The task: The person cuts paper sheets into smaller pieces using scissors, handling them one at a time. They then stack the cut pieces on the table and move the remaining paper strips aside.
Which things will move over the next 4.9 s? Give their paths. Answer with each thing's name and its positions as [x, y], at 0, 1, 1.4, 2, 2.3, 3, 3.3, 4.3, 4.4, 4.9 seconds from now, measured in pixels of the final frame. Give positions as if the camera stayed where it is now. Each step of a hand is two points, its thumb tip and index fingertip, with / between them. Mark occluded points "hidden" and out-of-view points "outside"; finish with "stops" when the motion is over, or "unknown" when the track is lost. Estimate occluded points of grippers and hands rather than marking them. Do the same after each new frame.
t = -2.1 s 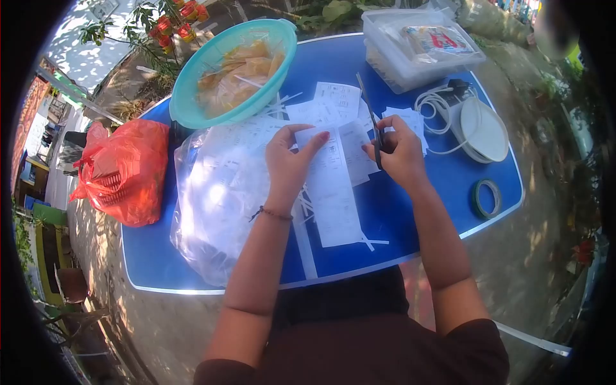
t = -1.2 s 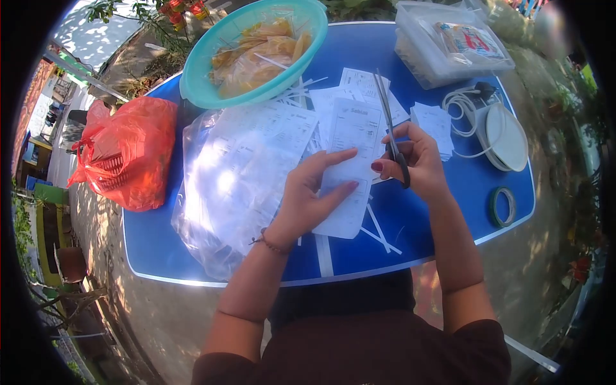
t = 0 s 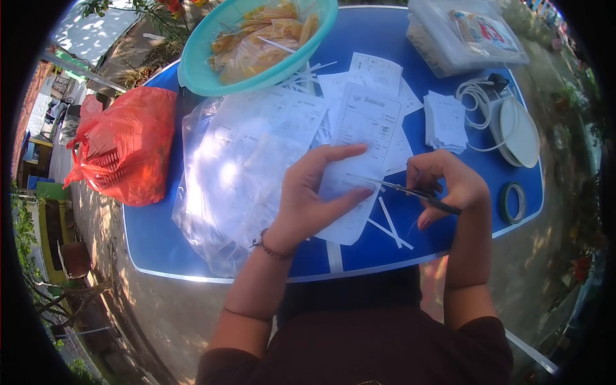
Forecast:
black-handled scissors: [416, 194] [410, 189] [406, 191] [404, 189] [404, 191] [405, 187] [419, 136] [389, 148] stops
printed paper slip: [354, 183] [352, 184] [354, 204] [353, 206] [356, 210] [352, 208] [349, 203] [352, 174] stops
printed paper slip: hidden hidden [375, 131] [373, 130] [379, 135] [366, 129] [365, 124] hidden hidden hidden
left hand: [363, 194]/[359, 151] [364, 193]/[358, 151] [371, 198]/[368, 156] [370, 198]/[367, 154] [373, 203]/[372, 159] [372, 196]/[363, 148] [365, 188]/[358, 148] [330, 146]/[327, 124] [345, 160]/[337, 129] [342, 161]/[350, 138]
right hand: [423, 232]/[419, 192] [419, 227]/[423, 191] [413, 224]/[417, 191] [410, 220]/[415, 190] [409, 222]/[413, 192] [415, 223]/[416, 188] [398, 171]/[408, 134] [383, 181]/[389, 152] stops

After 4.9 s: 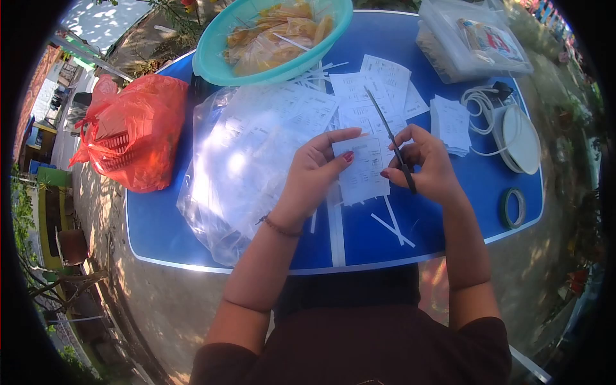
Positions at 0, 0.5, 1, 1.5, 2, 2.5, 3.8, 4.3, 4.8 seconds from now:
black-handled scissors: [395, 144] [397, 138] [398, 139] [399, 138] [400, 138] [395, 160] [387, 160] stops
printed paper slip: [362, 170] [362, 171] [363, 172] [363, 173] [365, 171] [372, 193] [321, 130] stops
left hand: [351, 154]/[359, 134] [350, 155]/[359, 132] [352, 156]/[362, 135] [351, 156]/[362, 136] [350, 154]/[361, 133] [367, 202]/[372, 181] [332, 144]/[320, 122] stops
right hand: [386, 176]/[396, 150] [384, 171]/[397, 145] [386, 172]/[396, 146] [386, 173]/[397, 146] [386, 174]/[396, 147] [388, 187]/[396, 158] [376, 198]/[386, 163] stops

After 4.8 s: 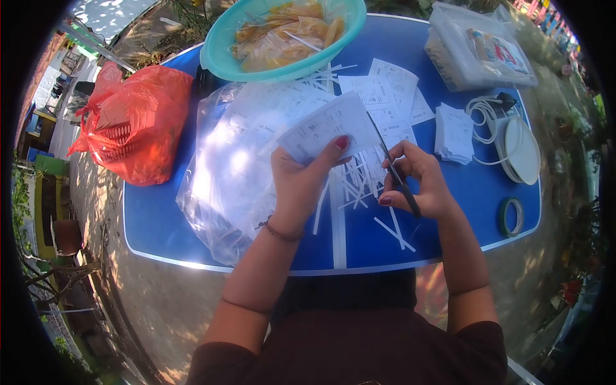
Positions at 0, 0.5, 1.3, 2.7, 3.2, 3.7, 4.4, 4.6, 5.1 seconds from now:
black-handled scissors: [392, 166] [391, 164] [389, 163] [393, 158] [393, 159] [407, 148] [412, 144] [419, 140] [451, 128]
printed paper slip: [330, 130] [331, 131] [328, 128] [344, 139] [344, 138] [348, 144] [374, 155] [378, 148] [397, 133]
left hand: [342, 142]/[333, 124] [344, 144]/[333, 125] [340, 140]/[330, 123] [356, 151]/[351, 134] [356, 153]/[347, 133] [360, 156]/[356, 137] [364, 160]/[354, 141] [361, 155]/[353, 138] [386, 160]/[373, 130]
right hand: [380, 203]/[391, 168] [380, 200]/[391, 168] [375, 193]/[392, 169] [375, 191]/[396, 164] [375, 189]/[396, 166] [390, 180]/[400, 155] [396, 172]/[408, 144] [398, 163]/[411, 139] [424, 142]/[442, 124]

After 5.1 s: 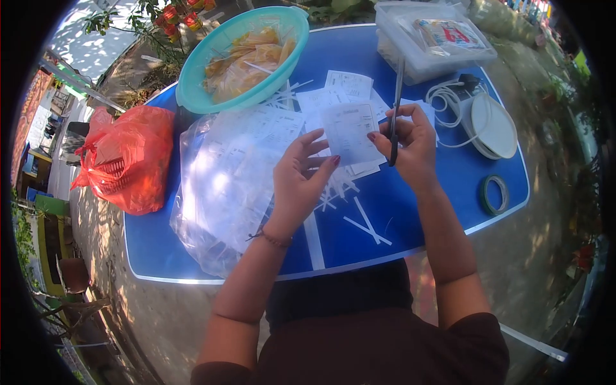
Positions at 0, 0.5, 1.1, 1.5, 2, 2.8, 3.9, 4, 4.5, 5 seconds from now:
black-handled scissors: [396, 117] [453, 105] [437, 103] [371, 121] [382, 120] [369, 133] [368, 186] stops
printed paper slip: [351, 135] [425, 115] [416, 119] stops
printed paper slip: hidden hidden hidden [361, 150] [349, 144] [329, 154] [307, 202] stops
left hand: [338, 160]/[324, 136] [415, 149]/[404, 117] [397, 145]/[391, 118] [366, 163]/[348, 124] [353, 147]/[319, 107] [334, 137]/[335, 131] [320, 187]/[324, 185] stops
right hand: [371, 137]/[387, 116] [437, 118]/[451, 107] [436, 116]/[450, 104] [373, 142]/[381, 125] [368, 139]/[379, 118] [353, 165]/[360, 139] [376, 221]/[375, 188] stops

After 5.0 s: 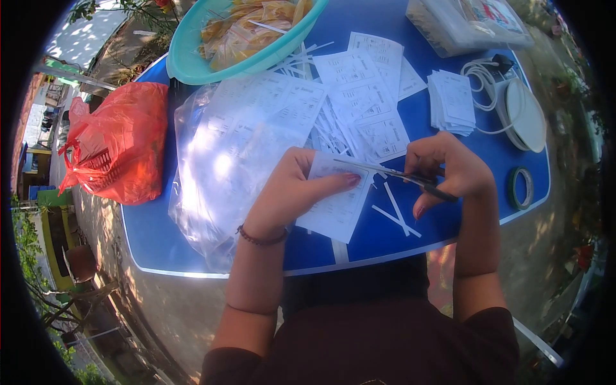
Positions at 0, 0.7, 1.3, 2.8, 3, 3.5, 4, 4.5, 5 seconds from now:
black-handled scissors: [404, 176] [403, 174] [410, 165] [403, 167] [405, 151] [417, 126] [424, 116] [417, 107] [497, 84]
printed paper slip: [336, 198] [336, 198] [344, 182] [356, 191] [356, 189] [364, 179] [373, 163] [395, 133] [475, 93]
left hand: [353, 183]/[358, 174] [353, 185]/[357, 174] [342, 157]/[345, 158] [357, 167]/[358, 176] [354, 164]/[359, 167] [354, 154]/[361, 157] [361, 167]/[360, 151] [367, 144]/[354, 123] [454, 117]/[436, 71]
right hand: [419, 223]/[418, 180] [415, 214]/[419, 179] [419, 209]/[422, 172] [409, 204]/[416, 172] [411, 191]/[415, 161] [401, 170]/[402, 133] [403, 152]/[410, 117] [404, 134]/[415, 110] [477, 92]/[492, 83]

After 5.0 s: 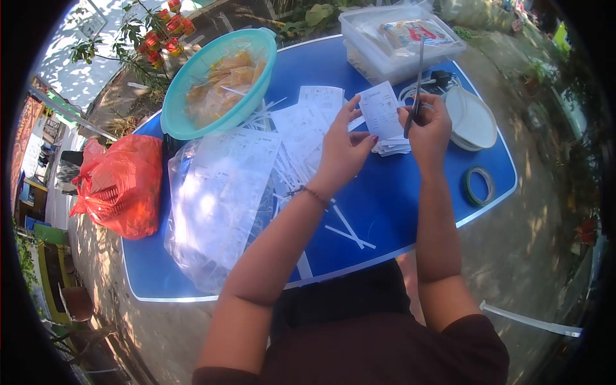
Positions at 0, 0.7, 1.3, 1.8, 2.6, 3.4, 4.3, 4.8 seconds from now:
black-handled scissors: [417, 98] [393, 98] [347, 134] [345, 136] [377, 118] [329, 182] [358, 189] [360, 191]
printed paper slip: [382, 112] [384, 122] [366, 118] stops
large printed paper sheet: [304, 133] [304, 133] [305, 140] [300, 148] [317, 99] [276, 177] [288, 182] [290, 183]
left hand: [379, 137]/[360, 104] [365, 149]/[362, 131] [327, 185]/[317, 159] [329, 192]/[315, 157] [298, 164]/[277, 138] [274, 174]/[265, 149] [288, 194]/[282, 163] [289, 194]/[284, 164]
right hand: [399, 111]/[413, 99] [387, 117]/[400, 104] [332, 155]/[345, 134] [327, 155]/[345, 133] [355, 130]/[377, 116] [340, 215]/[337, 178] [373, 223]/[367, 186] [376, 225]/[369, 187]

